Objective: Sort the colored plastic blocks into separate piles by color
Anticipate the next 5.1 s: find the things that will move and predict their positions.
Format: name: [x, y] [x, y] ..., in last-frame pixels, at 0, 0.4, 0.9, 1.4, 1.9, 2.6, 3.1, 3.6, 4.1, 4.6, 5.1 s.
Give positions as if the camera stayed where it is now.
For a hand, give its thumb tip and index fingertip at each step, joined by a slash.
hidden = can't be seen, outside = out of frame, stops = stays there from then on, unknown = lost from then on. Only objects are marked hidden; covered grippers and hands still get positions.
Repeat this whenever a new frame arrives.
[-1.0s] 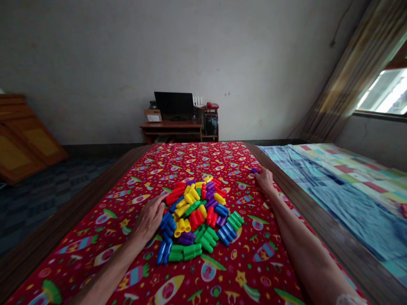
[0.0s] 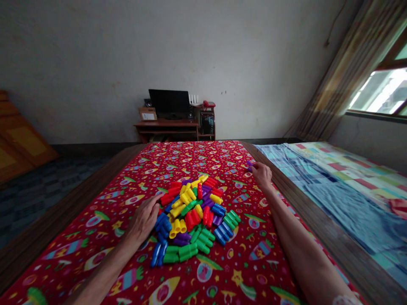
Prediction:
purple plastic block: [250, 164] [256, 168] [256, 170] [256, 170] hidden hidden hidden hidden hidden hidden hidden
purple plastic block: [206, 190] [206, 190] [205, 191] [208, 183] [251, 173] [251, 174] hidden hidden hidden hidden hidden
purple plastic block: [207, 197] [207, 197] [207, 197] [207, 197] [207, 197] [205, 198] [229, 170] [256, 172] hidden hidden hidden
right hand: [251, 167]/[251, 167] [259, 167]/[259, 170] [207, 189]/[205, 189] [212, 186]/[212, 188] [252, 175]/[256, 177] [208, 203]/[208, 205] [229, 170]/[230, 174] [260, 170]/[262, 172] [204, 199]/[201, 199] [204, 199]/[203, 197] [206, 195]/[205, 194]

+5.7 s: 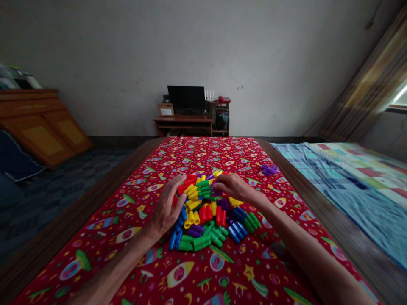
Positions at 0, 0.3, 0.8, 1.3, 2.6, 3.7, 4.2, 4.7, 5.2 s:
purple plastic block: [212, 182] [219, 181] [273, 167] hidden hidden hidden hidden hidden hidden
purple plastic block: [223, 202] [223, 202] [223, 202] [223, 202] [270, 174] hidden hidden hidden hidden
purple plastic block: hidden hidden [226, 207] [226, 207] [226, 207] [249, 164] [276, 169] hidden hidden
left hand: [184, 194]/[187, 179] [194, 199]/[195, 194] [184, 197]/[188, 185] [184, 197]/[188, 186] [184, 197]/[189, 187] stops
right hand: [212, 186]/[217, 190] [220, 176]/[222, 182] [276, 164]/[276, 165] [250, 165]/[246, 166] [273, 169]/[276, 170] [253, 167]/[248, 164] [280, 170]/[278, 167] [261, 167]/[256, 168] [225, 220]/[221, 211]

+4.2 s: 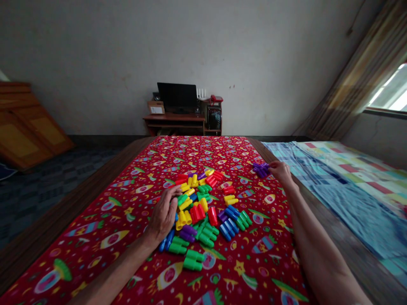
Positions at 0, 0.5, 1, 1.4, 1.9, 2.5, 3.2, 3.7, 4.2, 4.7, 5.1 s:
purple plastic block: [223, 216] [223, 216] [222, 213] [222, 210] [229, 171] [262, 166] hidden hidden hidden hidden hidden
purple plastic block: [188, 234] [188, 234] [188, 234] [188, 234] [188, 234] [188, 234] [188, 234] [220, 185] [237, 157] [261, 161] [258, 166]
left hand: [175, 198]/[180, 189] [175, 198]/[180, 188] [175, 198]/[181, 190] [175, 198]/[182, 191] [175, 198]/[184, 196] [176, 199]/[186, 197] [176, 199]/[186, 194] [174, 199]/[180, 192] [176, 199]/[181, 192] [176, 199]/[182, 194] [177, 198]/[183, 195]
right hand: [269, 169]/[267, 166] [251, 166]/[247, 167] [216, 219]/[213, 210] [220, 216]/[217, 204] [229, 178]/[225, 170] [263, 161]/[262, 157] [194, 215]/[187, 209] [185, 241]/[183, 236] [239, 163]/[234, 160] [264, 162]/[260, 159] [260, 157]/[254, 155]

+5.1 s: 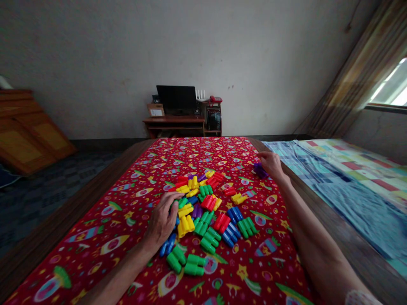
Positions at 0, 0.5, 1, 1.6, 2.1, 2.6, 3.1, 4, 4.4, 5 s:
purple plastic block: [197, 210] [196, 212] [208, 180] [264, 165] hidden hidden hidden hidden hidden hidden
purple plastic block: [202, 178] [202, 178] [202, 178] [202, 178] [202, 178] [205, 177] [255, 155] hidden hidden hidden
purple plastic block: [191, 177] [191, 177] [191, 177] [191, 177] [191, 177] [191, 177] [191, 177] [191, 177] [194, 177] [252, 156]
left hand: [177, 201]/[183, 198] [177, 201]/[184, 197] [177, 201]/[184, 197] [178, 202]/[185, 198] [178, 202]/[184, 198] [177, 202]/[185, 198] [178, 202]/[185, 199] [178, 202]/[186, 200] [176, 201]/[182, 194] [166, 196]/[165, 184]
right hand: [261, 157]/[255, 156] [196, 223]/[196, 216] [210, 181]/[205, 182] [268, 163]/[265, 165] [228, 168]/[223, 164] [207, 182]/[204, 185] [258, 155]/[254, 153] [213, 170]/[206, 167] [198, 183]/[193, 179] [258, 158]/[254, 157]

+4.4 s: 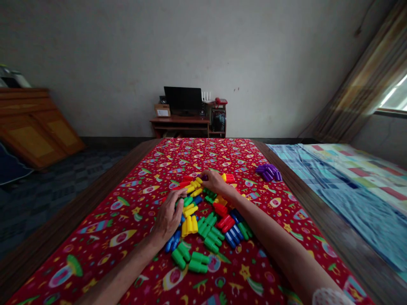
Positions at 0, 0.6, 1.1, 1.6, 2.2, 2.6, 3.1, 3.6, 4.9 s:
purple plastic block: [199, 177] [257, 159] [269, 169] hidden hidden hidden hidden hidden hidden
red plastic block: [230, 178] [230, 178] [230, 178] [230, 178] [228, 178] [241, 169] stops
red plastic block: [234, 193] [234, 193] [234, 193] [234, 193] [234, 193] [234, 193] [234, 193] hidden [234, 174]
left hand: [182, 199]/[188, 193] [172, 194]/[171, 182] [171, 194]/[169, 182] [171, 195]/[170, 183] [168, 195]/[166, 184] [169, 195]/[167, 184] [170, 196]/[168, 185] [170, 196]/[170, 186] [171, 196]/[174, 188]
right hand: [203, 183]/[198, 179] [263, 160]/[259, 159] [283, 178]/[278, 178] [278, 173]/[272, 172] [228, 184]/[221, 172] [238, 173]/[236, 168] [221, 181]/[217, 173] [223, 196]/[215, 188] [234, 178]/[230, 177]

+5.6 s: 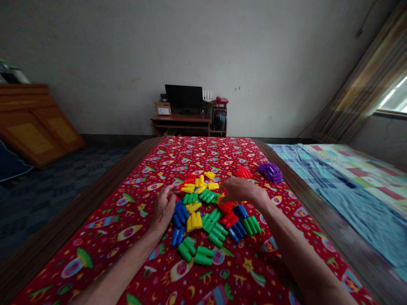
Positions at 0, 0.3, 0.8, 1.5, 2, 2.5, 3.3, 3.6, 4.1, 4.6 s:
red plastic block: [225, 204] [228, 177] [239, 174] [241, 173] hidden hidden hidden hidden hidden hidden
red plastic block: [229, 219] [229, 219] [229, 219] [226, 218] [247, 170] [247, 174] hidden hidden hidden hidden
red plastic block: [189, 179] [189, 179] [189, 179] [189, 179] [189, 179] [189, 179] [189, 179] [189, 179] [233, 174] [245, 173]
right hand: [223, 200]/[221, 194] [228, 175]/[224, 174] [240, 168]/[235, 169] [232, 221]/[227, 222] [250, 164]/[246, 164] [245, 158]/[247, 170] [203, 181]/[204, 183] [193, 179]/[187, 179] [232, 171]/[231, 174] [213, 172]/[210, 176]

